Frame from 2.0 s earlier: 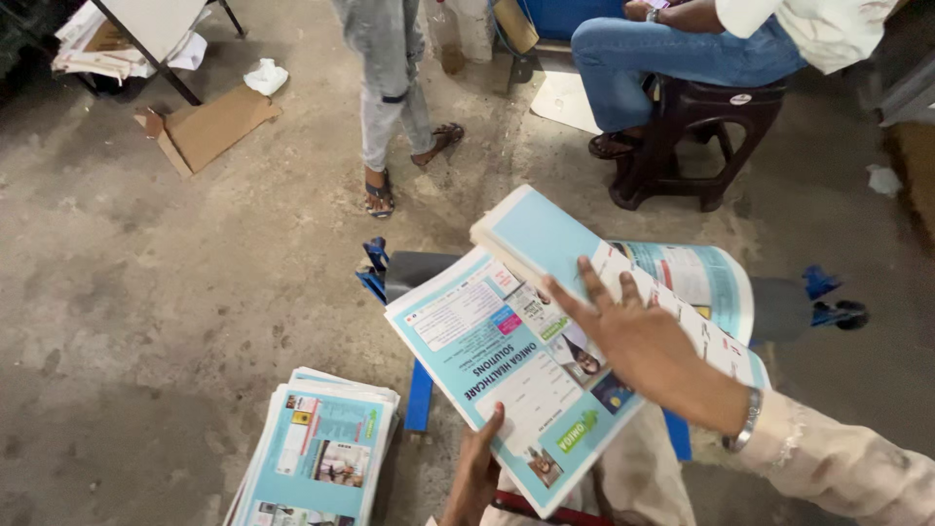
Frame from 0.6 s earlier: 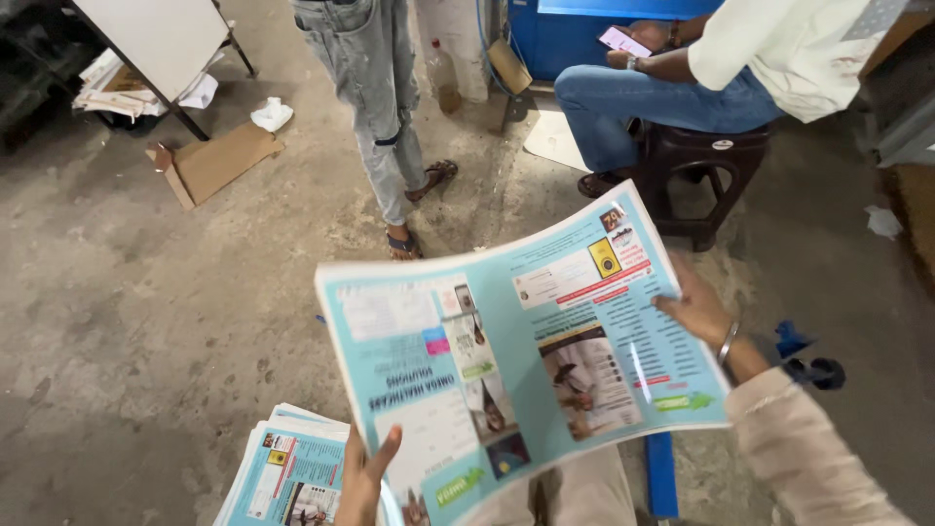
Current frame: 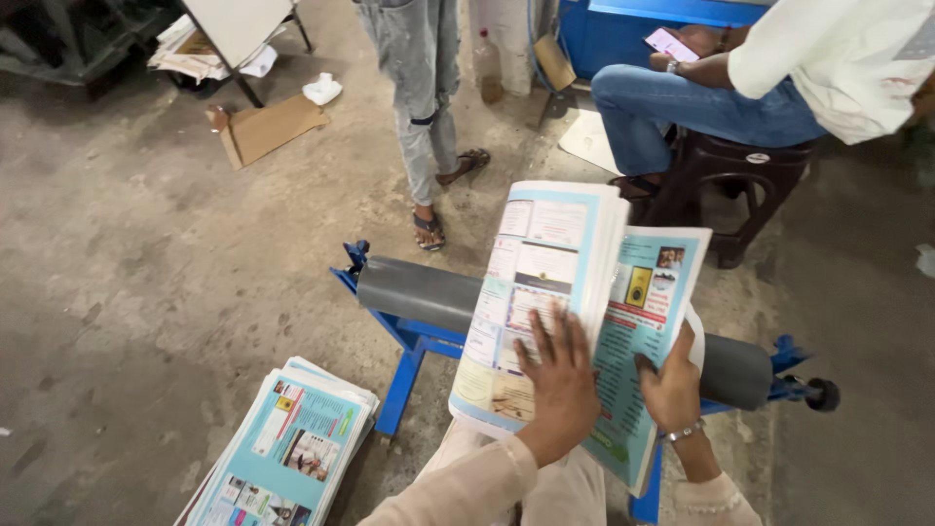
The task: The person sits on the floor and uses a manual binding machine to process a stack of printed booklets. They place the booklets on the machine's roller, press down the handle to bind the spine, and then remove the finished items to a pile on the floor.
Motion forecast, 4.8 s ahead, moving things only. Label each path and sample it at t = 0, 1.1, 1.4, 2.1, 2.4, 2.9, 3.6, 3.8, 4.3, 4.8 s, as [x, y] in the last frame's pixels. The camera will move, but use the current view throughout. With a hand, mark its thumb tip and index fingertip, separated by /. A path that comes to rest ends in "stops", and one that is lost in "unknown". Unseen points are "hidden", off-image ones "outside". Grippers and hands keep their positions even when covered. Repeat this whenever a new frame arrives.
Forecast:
stack of light blue printed sheets: [577, 329] [563, 365] [539, 374] [543, 406] [515, 420] [487, 441] outside outside outside [282, 492]
left hand: [599, 378]/[572, 318] [394, 320]/[383, 291] [363, 374]/[366, 355] [358, 352]/[360, 330] [347, 404]/[350, 378] [371, 456]/[377, 443] outside outside outside outside
right hand: [644, 355]/[684, 311] [700, 438]/[732, 416] [700, 427]/[726, 402] [773, 418]/[772, 404] [719, 454]/[727, 429] [675, 470]/[687, 457] [396, 417]/[383, 397] [383, 459]/[371, 446] [329, 419]/[319, 380] [487, 475]/[489, 473]

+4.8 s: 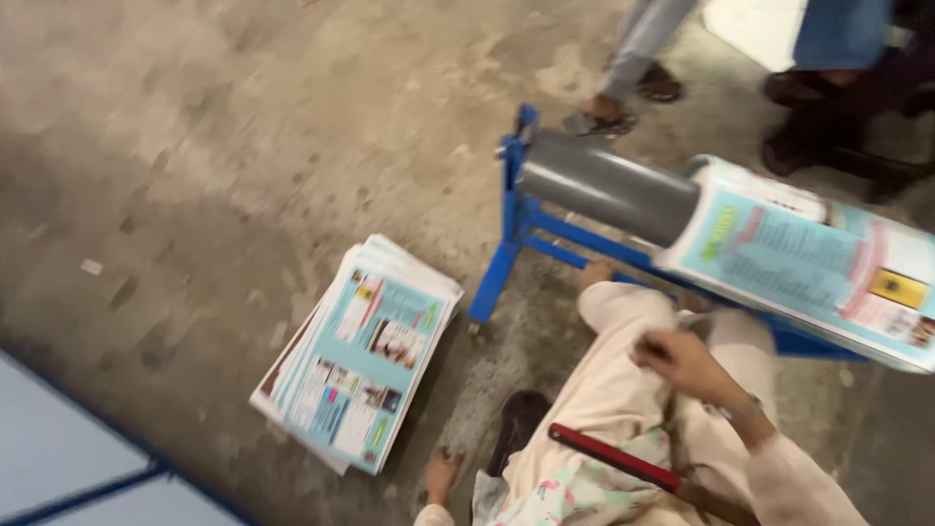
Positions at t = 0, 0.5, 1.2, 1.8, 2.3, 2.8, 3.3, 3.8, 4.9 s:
long red knife with wooden handle: [650, 472] [607, 445] [786, 440] [771, 428] [800, 410] [865, 325] [881, 349] [866, 356] [528, 279]
roll of laminated printed sheets on gray roller: [811, 263] [787, 252] [766, 211] [759, 251] [776, 248] [748, 244] [747, 248] [752, 247] [778, 245]
left hand: [474, 429]/[450, 423] [754, 228]/[742, 191] [740, 270]/[742, 223] [746, 278]/[746, 229] [773, 296]/[801, 237] [736, 309]/[756, 264] [727, 306]/[740, 262] [809, 211]/[804, 170] [806, 251]/[808, 189]
right hand: [636, 358]/[635, 356] [645, 492]/[639, 471] [795, 450]/[793, 430] [780, 449]/[785, 432] [806, 431]/[820, 412] [832, 326]/[883, 332] [847, 338]/[885, 354] [855, 347]/[869, 349] [557, 330]/[569, 308]

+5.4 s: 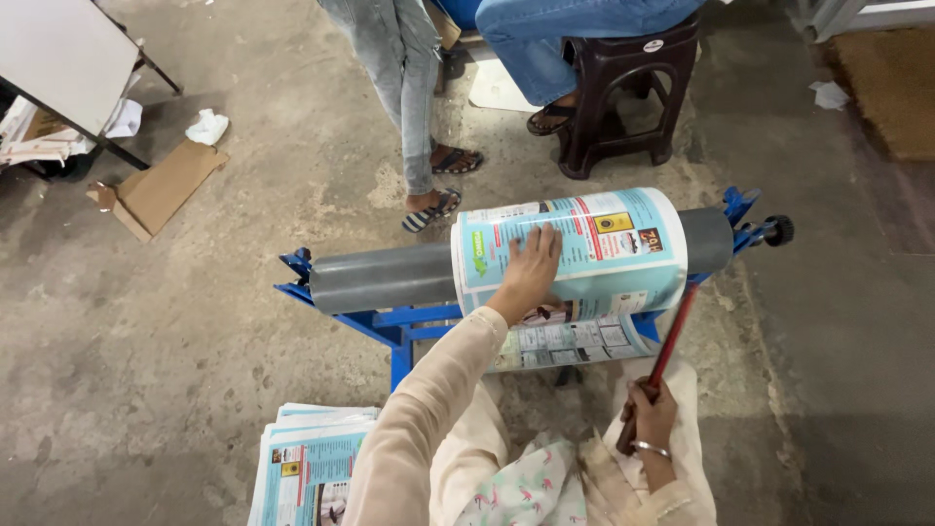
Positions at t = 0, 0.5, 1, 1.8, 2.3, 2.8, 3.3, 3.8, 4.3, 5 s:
long red knife with wooden handle: [660, 365] [647, 362] [657, 349] [664, 314] [658, 303] [671, 348] [692, 351] [667, 326] [508, 389] [671, 297]
roll of laminated printed sheets on gray roller: [570, 259] [572, 258] [563, 271] [548, 298] [561, 309] [563, 317] [566, 304] [564, 294] [561, 299] [556, 304]
left hand: [560, 306]/[555, 229] [570, 296]/[558, 221] [558, 315]/[551, 235] [542, 296]/[520, 246] [523, 275]/[515, 264] [530, 279]/[523, 259] [537, 284]/[538, 249] [542, 310]/[550, 262] [563, 335]/[548, 261] [514, 256]/[517, 244]
right hand: [630, 380]/[636, 379] [620, 375]/[625, 374] [627, 366]/[635, 360] [616, 335]/[669, 318] [610, 326]/[675, 313] [620, 357]/[677, 339] [656, 353]/[680, 350] [651, 335]/[644, 335] [507, 406]/[516, 391] [625, 320]/[655, 309]

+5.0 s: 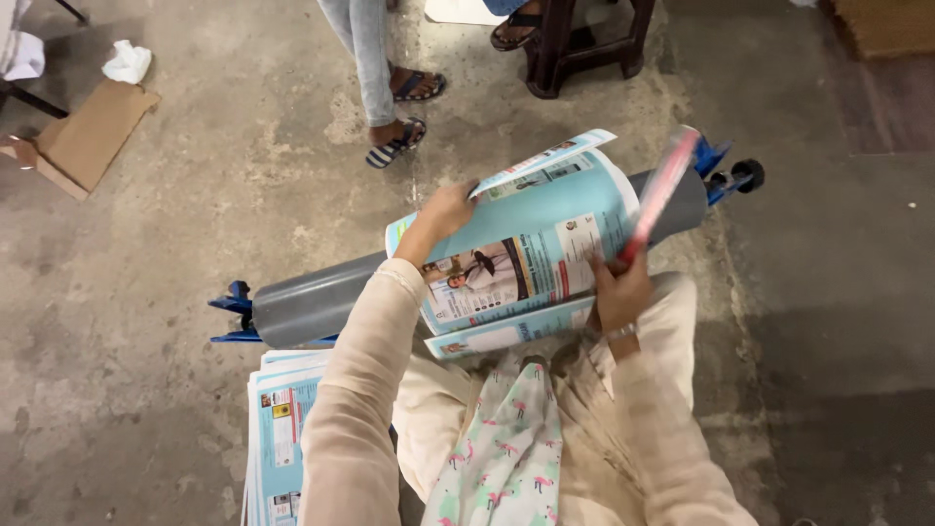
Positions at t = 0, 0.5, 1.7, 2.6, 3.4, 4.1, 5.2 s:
long red knife with wooden handle: [640, 234] [643, 281] [656, 281] [454, 425] [641, 263] [613, 216] [620, 256]
loose light blue printed sheets: [504, 183] [491, 204] [508, 205] [509, 213] [516, 210] [523, 199] [516, 209]
left hand: [476, 203]/[478, 189] [475, 227]/[471, 198] [486, 234]/[484, 194] [492, 232]/[490, 193] [494, 237]/[499, 194] [487, 224]/[499, 187] [489, 231]/[498, 196]
right hand: [594, 262]/[623, 248] [598, 278]/[639, 263] [641, 299]/[640, 296] [482, 433]/[471, 407] [604, 258]/[600, 257] [579, 221]/[583, 217] [593, 268]/[635, 241]

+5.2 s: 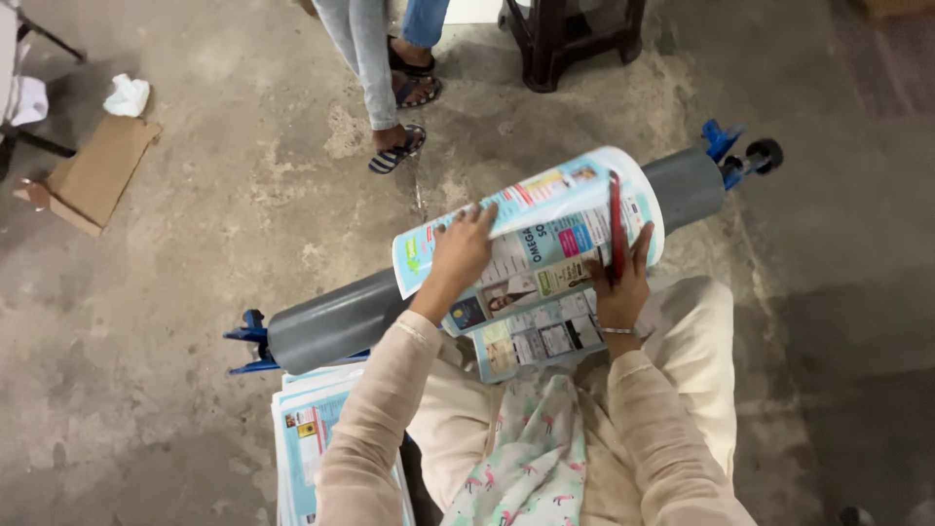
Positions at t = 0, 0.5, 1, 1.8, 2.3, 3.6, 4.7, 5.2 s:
long red knife with wooden handle: [617, 248] [660, 268] [503, 321] [598, 214] [604, 223] [684, 190] [664, 202] [653, 228]
roll of laminated printed sheets on gray roller: [533, 251] [526, 244] [524, 230] [520, 236] [531, 231] [529, 233] [518, 226] [511, 213]
loose light blue printed sheets: [508, 209] [504, 200] [507, 193] [510, 204] [525, 206] [521, 223] [509, 200] [497, 181]
left hand: [483, 233]/[489, 198] [472, 224]/[476, 185] [475, 223]/[477, 181] [480, 233]/[484, 192] [520, 252]/[507, 201] [497, 272]/[507, 232] [472, 227]/[485, 190] [458, 209]/[460, 173]
right hand: [590, 263]/[630, 232] [636, 277]/[642, 277] [515, 304]/[506, 298] [563, 210]/[570, 205] [571, 205]/[576, 199] [652, 213]/[658, 209] [625, 216]/[643, 208] [618, 240]/[638, 238]

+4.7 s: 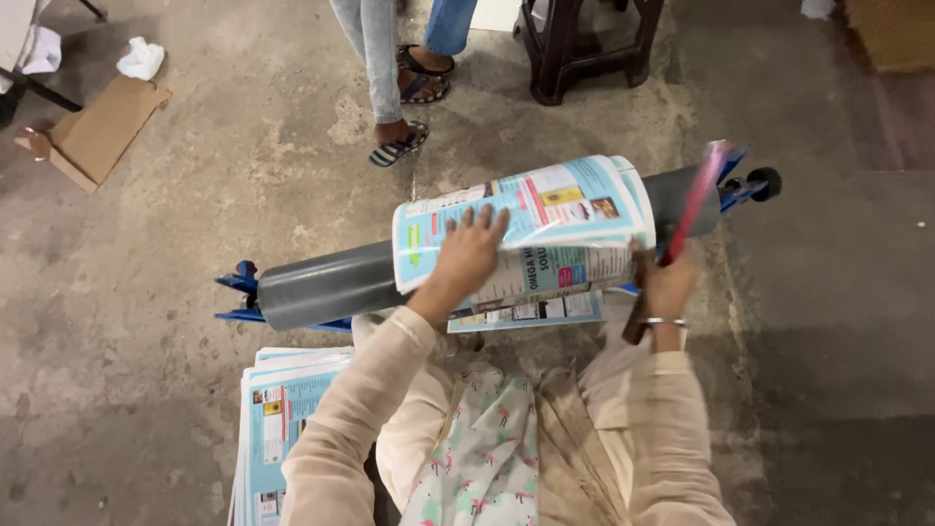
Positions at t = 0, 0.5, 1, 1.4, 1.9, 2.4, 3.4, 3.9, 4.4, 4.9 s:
long red knife with wooden handle: [676, 241] [662, 265] [472, 351] [630, 305] [601, 259] [606, 274] [458, 347] [609, 252] [606, 222] [600, 213]
loose light blue printed sheets: [523, 219] [514, 199] [515, 215] [521, 215] [521, 227] [531, 220] [522, 214] [528, 213] [526, 212] [529, 194]
left hand: [482, 241]/[500, 206] [471, 222]/[478, 187] [482, 235]/[488, 197] [484, 231]/[493, 197] [500, 262]/[508, 222] [510, 245]/[520, 210] [496, 232]/[505, 196] [499, 236]/[512, 201] [505, 237]/[513, 202] [509, 209]/[504, 196]
right hand: [635, 249]/[655, 244] [626, 272]/[646, 272] [459, 341]/[456, 343] [590, 301]/[590, 294] [565, 263]/[567, 259] [594, 275]/[610, 270] [458, 335]/[460, 319] [584, 246]/[588, 238] [570, 214]/[582, 206] [550, 204]/[574, 196]

